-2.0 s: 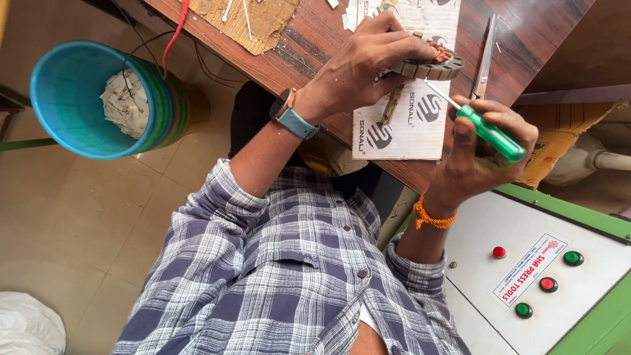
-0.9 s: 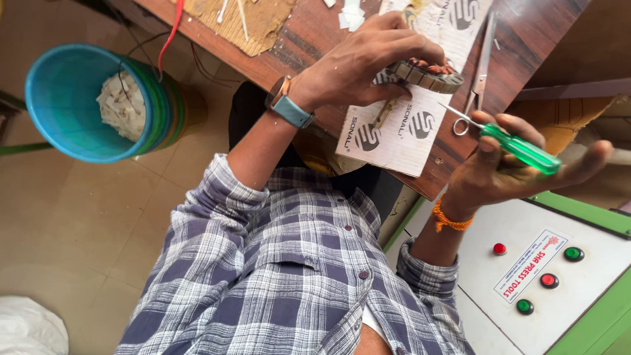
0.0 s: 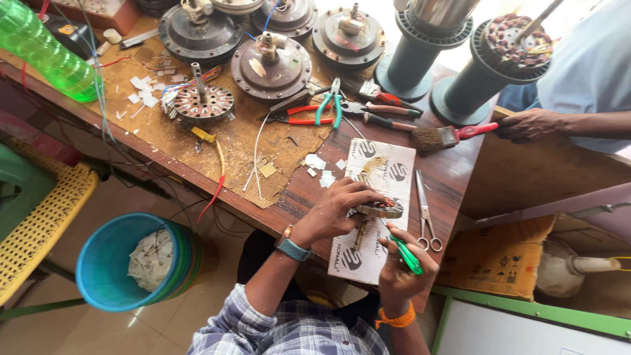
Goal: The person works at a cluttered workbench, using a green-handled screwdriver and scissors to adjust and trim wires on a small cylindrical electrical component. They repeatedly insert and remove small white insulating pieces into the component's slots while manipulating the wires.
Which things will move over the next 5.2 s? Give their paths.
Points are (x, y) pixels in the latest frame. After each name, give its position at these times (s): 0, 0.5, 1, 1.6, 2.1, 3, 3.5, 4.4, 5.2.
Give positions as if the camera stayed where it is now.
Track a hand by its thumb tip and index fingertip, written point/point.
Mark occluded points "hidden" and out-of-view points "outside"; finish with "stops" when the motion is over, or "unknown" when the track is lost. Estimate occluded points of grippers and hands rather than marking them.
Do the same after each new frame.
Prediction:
green-handled screwdriver: (403, 251) (394, 185) (357, 177) stops
copper-wound stator with shaft: (378, 208) (375, 196) (351, 198) stops
steel scissors: (425, 215) (425, 215) (425, 215) (425, 215) (425, 215) (406, 226) (474, 279) (360, 262) (366, 263)
small white insulating piece: hidden hidden (292, 164) (292, 164) (292, 164) (274, 230) (305, 231) (353, 240) (348, 233)
left hand: (363, 219)/(389, 195) (377, 208)/(388, 177) (256, 164)/(256, 146) (297, 183)/(285, 161) (301, 178)/(286, 157) (263, 235)/(269, 231) (300, 230)/(301, 226) (350, 234)/(348, 233) (345, 237)/(346, 223)
right hand: (388, 240)/(411, 241) (404, 182)/(410, 168) (413, 222)/(414, 216) (400, 234)/(405, 230) (402, 236)/(405, 232) (409, 258)/(416, 244) (431, 290)/(443, 270) (348, 316)/(346, 292) (341, 312)/(345, 283)

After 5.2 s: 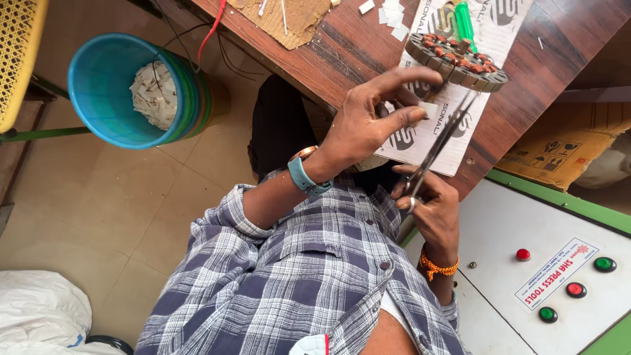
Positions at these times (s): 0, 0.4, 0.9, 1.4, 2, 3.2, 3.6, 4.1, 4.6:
steel scissors: (434, 151) (422, 153) (426, 157) (543, 112) (501, 79) stops
small white insulating piece: (428, 110) (432, 119) (437, 120) (421, 105) (420, 131) (439, 134) (473, 117) (465, 125) (420, 133)
left hand: (425, 116)/(430, 95) (430, 116)/(429, 110) (437, 111)/(436, 111) (412, 111)/(422, 96) (420, 128)/(420, 125) (431, 140)/(431, 133) (470, 132)/(481, 117) (462, 135)/(472, 123) (418, 132)/(416, 125)
right hand: (391, 201)/(398, 169) (387, 207)/(388, 173) (391, 209)/(393, 191) (496, 152)/(536, 127) (428, 135)/(433, 120) (440, 134)/(440, 123) (479, 113)/(470, 106) (468, 124)/(477, 113) (420, 134)/(431, 128)

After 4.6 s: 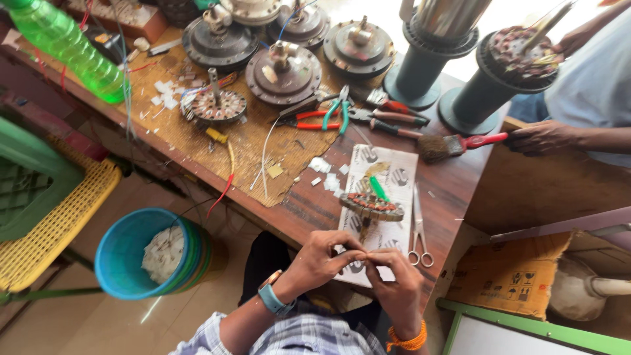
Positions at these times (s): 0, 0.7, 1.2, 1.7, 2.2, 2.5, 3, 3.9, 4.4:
small white insulating piece: (366, 256) (370, 254) (364, 252) (359, 250) (354, 265) (358, 263) (369, 264) (415, 279) (429, 276)
left hand: (362, 254)/(361, 251) (365, 256)/(361, 250) (367, 249)/(363, 246) (356, 255)/(351, 247) (349, 276)/(347, 263) (352, 265)/(348, 258) (307, 231)/(319, 228) (293, 277)/(311, 250) (316, 313)/(340, 271)
right hand: (367, 259)/(372, 253) (374, 255)/(379, 252) (374, 247)/(373, 241) (363, 253)/(366, 247) (363, 266)/(362, 265) (364, 260)/(362, 261) (374, 262)/(376, 261) (420, 281)/(420, 282) (432, 281)/(434, 279)

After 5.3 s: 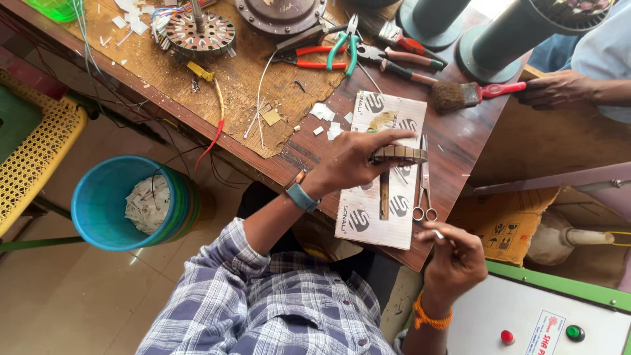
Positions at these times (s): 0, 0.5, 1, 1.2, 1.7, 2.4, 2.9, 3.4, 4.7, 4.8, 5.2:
copper-wound stator with shaft: (397, 155) (393, 162) (395, 158) (394, 162) (392, 162) (391, 167) (397, 167) (397, 169) (384, 181) (387, 179) (381, 179)
small white insulating piece: (438, 235) (403, 180) (401, 185) (401, 182) (402, 172) (401, 176) (399, 174) hidden hidden hidden hidden
left hand: (397, 167)/(412, 135) (395, 170)/(406, 146) (388, 164)/(402, 152) (391, 167)/(405, 148) (396, 170)/(404, 151) (394, 175)/(402, 153) (392, 177)/(391, 168) (390, 180)/(386, 170) (381, 196)/(399, 172) (381, 195)/(394, 171) (380, 195)/(378, 165)
right hand: (441, 229)/(445, 229) (402, 181)/(407, 181) (406, 185)/(409, 185) (403, 182)/(407, 181) (407, 173)/(410, 173) (407, 175)/(410, 172) (410, 178)/(405, 172) (400, 177)/(398, 172) (383, 187)/(415, 170) (380, 188)/(402, 163) (381, 192)/(391, 166)

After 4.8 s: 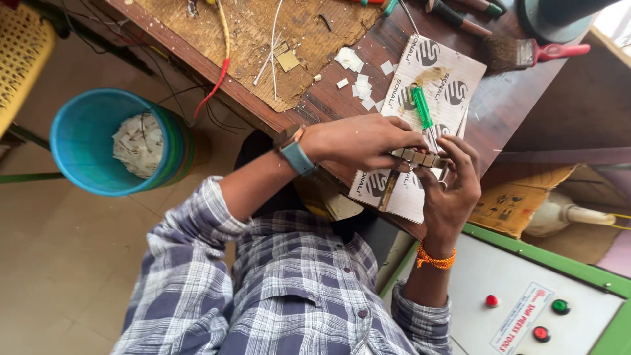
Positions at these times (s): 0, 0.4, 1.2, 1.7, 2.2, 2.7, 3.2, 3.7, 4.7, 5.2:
copper-wound stator with shaft: (419, 158) (414, 157) (417, 164) (415, 163) (432, 151) (430, 137) stops
steel scissors: (458, 138) (458, 138) (458, 138) (458, 138) (458, 138) (458, 138) (455, 189) (510, 235) (411, 206) (406, 201)
small white insulating piece: hidden (370, 101) (370, 101) (370, 101) (370, 101) (363, 110) (355, 118) (328, 157) (416, 167) (408, 168)
left hand: (405, 173)/(422, 149) (406, 173)/(413, 141) (401, 185)/(409, 162) (399, 180)/(409, 163) (409, 156)/(424, 140) (393, 135)/(389, 113) (355, 143)/(353, 120) (336, 156)/(330, 151) (422, 163)/(427, 153) (416, 163)/(417, 159)
right hand: (409, 167)/(439, 143) (406, 170)/(425, 144) (411, 179)/(423, 166) (413, 177)/(425, 165) (469, 169)/(474, 164) (442, 201)/(452, 198) (439, 226)/(463, 204) (451, 229)/(457, 221) (377, 255)/(373, 213) (377, 253)/(369, 213)

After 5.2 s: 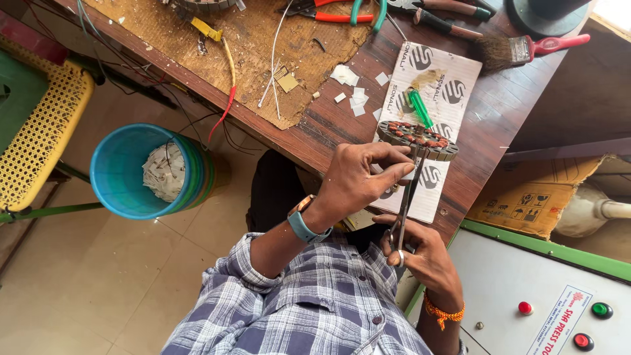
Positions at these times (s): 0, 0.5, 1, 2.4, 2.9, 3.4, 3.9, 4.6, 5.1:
steel scissors: (406, 205) (408, 210) (440, 197) (408, 210) (502, 155) (474, 131) stops
small white insulating piece: (409, 173) (404, 162) (401, 163) (409, 170) (367, 172) (395, 217) (390, 218) (395, 200) (406, 204)
left hand: (408, 167)/(409, 163) (401, 150)/(404, 147) (393, 161)/(406, 151) (403, 166)/(405, 168) (359, 172)/(359, 173) (386, 215)/(387, 211) (386, 215)/(388, 214) (396, 205)/(390, 202) (402, 210)/(404, 201)
right hand: (384, 259)/(376, 221) (383, 247)/(380, 229) (397, 242)/(399, 209) (382, 251)/(384, 235) (497, 183)/(522, 164) (393, 225)/(399, 211) (394, 222)/(400, 218) (402, 202)/(401, 194) (415, 201)/(417, 196)

